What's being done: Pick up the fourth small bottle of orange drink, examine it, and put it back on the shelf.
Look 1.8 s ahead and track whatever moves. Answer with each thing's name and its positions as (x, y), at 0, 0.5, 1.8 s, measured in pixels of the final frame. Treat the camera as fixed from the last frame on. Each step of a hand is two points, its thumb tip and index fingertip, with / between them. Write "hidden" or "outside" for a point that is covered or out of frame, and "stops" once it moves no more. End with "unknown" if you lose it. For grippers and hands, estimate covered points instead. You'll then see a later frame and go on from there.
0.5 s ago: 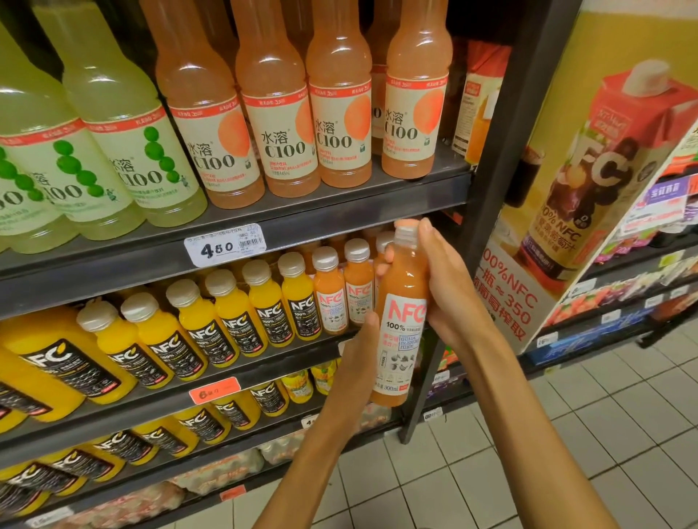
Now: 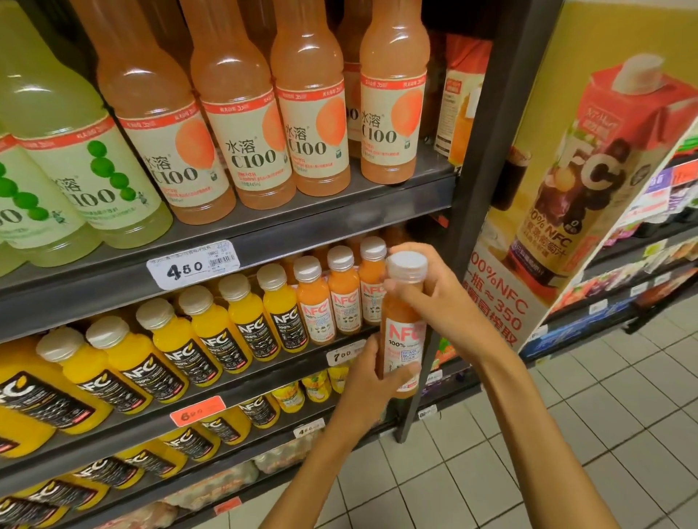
small orange NFC juice bottle with white label: (404, 325) (409, 293) (402, 271)
left hand: (415, 364)/(400, 329) (413, 327)/(400, 319) (394, 321)/(395, 311)
right hand: (384, 280)/(385, 251) (402, 282)/(408, 247) (413, 266)/(403, 246)

